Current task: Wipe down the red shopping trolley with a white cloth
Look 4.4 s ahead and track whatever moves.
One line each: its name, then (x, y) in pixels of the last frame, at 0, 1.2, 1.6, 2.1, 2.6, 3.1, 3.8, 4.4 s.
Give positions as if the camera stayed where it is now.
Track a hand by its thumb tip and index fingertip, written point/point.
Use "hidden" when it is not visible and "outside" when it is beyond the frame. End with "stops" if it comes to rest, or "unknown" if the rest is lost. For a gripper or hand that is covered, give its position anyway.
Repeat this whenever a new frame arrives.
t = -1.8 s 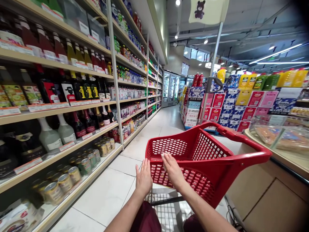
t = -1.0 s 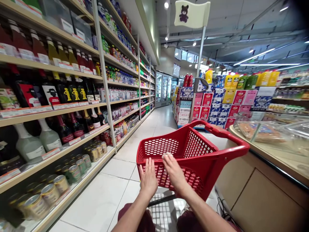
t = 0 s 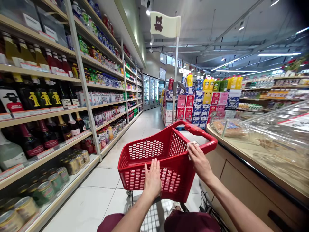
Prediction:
white cloth: (193, 145) (198, 156) (190, 152) (171, 166) (150, 170) (128, 174) (147, 165) (164, 161)
right hand: (199, 153)/(192, 145) (200, 172)/(193, 163) (192, 171)/(185, 161) (173, 176)/(166, 169) (152, 183)/(146, 176) (129, 190)/(121, 185) (148, 182)/(141, 176) (166, 179)/(160, 171)

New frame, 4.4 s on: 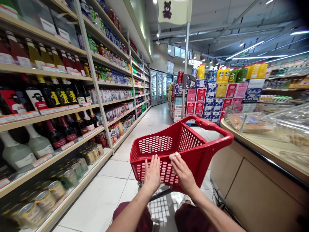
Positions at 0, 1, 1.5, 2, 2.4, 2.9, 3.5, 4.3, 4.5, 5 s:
white cloth: (174, 157) (200, 163) (208, 150) (215, 137) (221, 129) (193, 140) (201, 135) (178, 147) (194, 138) (179, 146)
red shopping trolley: (176, 155) (174, 156) (173, 154) (172, 151) (170, 151) (170, 150) (169, 151) (170, 150) stops
right hand: (176, 174)/(170, 166) (203, 174)/(198, 164) unknown

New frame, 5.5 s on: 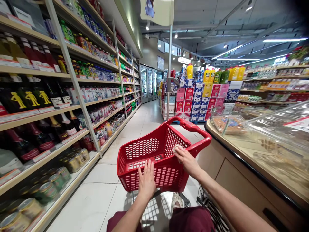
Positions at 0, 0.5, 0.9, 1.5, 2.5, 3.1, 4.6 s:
white cloth: (177, 149) (186, 145) (184, 146) (161, 157) (170, 152) hidden (117, 177)
left hand: (152, 178)/(153, 163) (152, 180)/(153, 164) (151, 182)/(151, 165) (146, 183)/(148, 166) (140, 183)/(139, 167) (153, 170)/(155, 156) (121, 181)/(124, 168)
right hand: (184, 154)/(178, 149) (186, 155)/(179, 148) (183, 157)/(176, 149) (168, 164)/(161, 157) (170, 163)/(163, 154) (156, 170)/(153, 156) (170, 164)/(167, 157)

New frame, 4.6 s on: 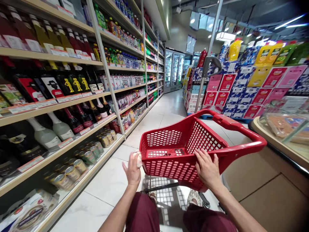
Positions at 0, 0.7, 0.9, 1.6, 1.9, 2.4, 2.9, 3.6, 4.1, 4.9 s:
white cloth: (139, 160) (157, 158) (157, 158) (162, 149) (169, 149) (181, 148) (189, 146) (253, 137) (214, 145) (245, 141)
red shopping trolley: (189, 152) (188, 152) (189, 151) (188, 151) (187, 149) (187, 146) stops
left hand: (143, 164)/(146, 154) (163, 168)/(164, 157) (154, 161)/(156, 152) (154, 166)/(154, 151) (153, 163)/(154, 149) (163, 161)/(164, 148) (163, 161)/(163, 148) (164, 161)/(163, 148) (170, 163)/(170, 148) (172, 164)/(172, 149)
right hand: (197, 161)/(194, 152) (196, 163)/(192, 153) (197, 162)/(192, 152) (158, 161)/(155, 153) (188, 154)/(182, 148) (182, 152)/(179, 146) (196, 151)/(191, 144) (244, 147)/(238, 138) (232, 151)/(224, 143) (242, 154)/(235, 145)

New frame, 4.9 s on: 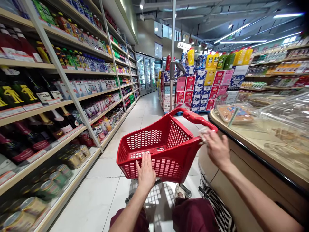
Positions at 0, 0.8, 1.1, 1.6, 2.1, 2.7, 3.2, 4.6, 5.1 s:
white cloth: (204, 134) (198, 135) (178, 143) (175, 144) (154, 156) (137, 159) (132, 165) (147, 166) (163, 176)
red shopping trolley: (163, 148) (163, 149) (163, 148) (164, 151) (164, 152) (162, 153) (167, 151) (169, 158) (168, 159)
left hand: (151, 171)/(149, 155) (151, 172)/(150, 156) (149, 173)/(148, 156) (138, 175)/(136, 159) (127, 178)/(125, 163) (113, 184)/(117, 166) (113, 182)/(119, 164) (124, 181)/(130, 169) (134, 205)/(140, 181)
right hand: (204, 145)/(198, 139) (195, 146)/(190, 137) (185, 152)/(177, 144) (176, 152)/(170, 145) (157, 157)/(153, 153) (140, 167)/(134, 162) (135, 174)/(129, 170) (151, 184)/(145, 179) (164, 184)/(157, 179)

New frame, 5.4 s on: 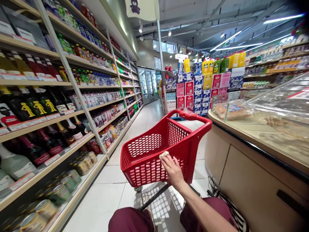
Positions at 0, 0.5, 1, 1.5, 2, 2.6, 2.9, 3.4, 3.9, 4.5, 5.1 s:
white cloth: (164, 155) (173, 164) (187, 141) (195, 146) (197, 152) (184, 139) (176, 152) (154, 154) (135, 172) (129, 178) (157, 151)
right hand: (167, 169)/(162, 163) (176, 168)/(169, 163) (191, 156)/(184, 151) (200, 151)/(194, 146) (203, 153)/(196, 147) (188, 155)/(183, 148) (179, 163)/(172, 155) (161, 168)/(153, 162) (137, 182)/(130, 180) (131, 191)/(126, 189) (160, 158)/(151, 153)

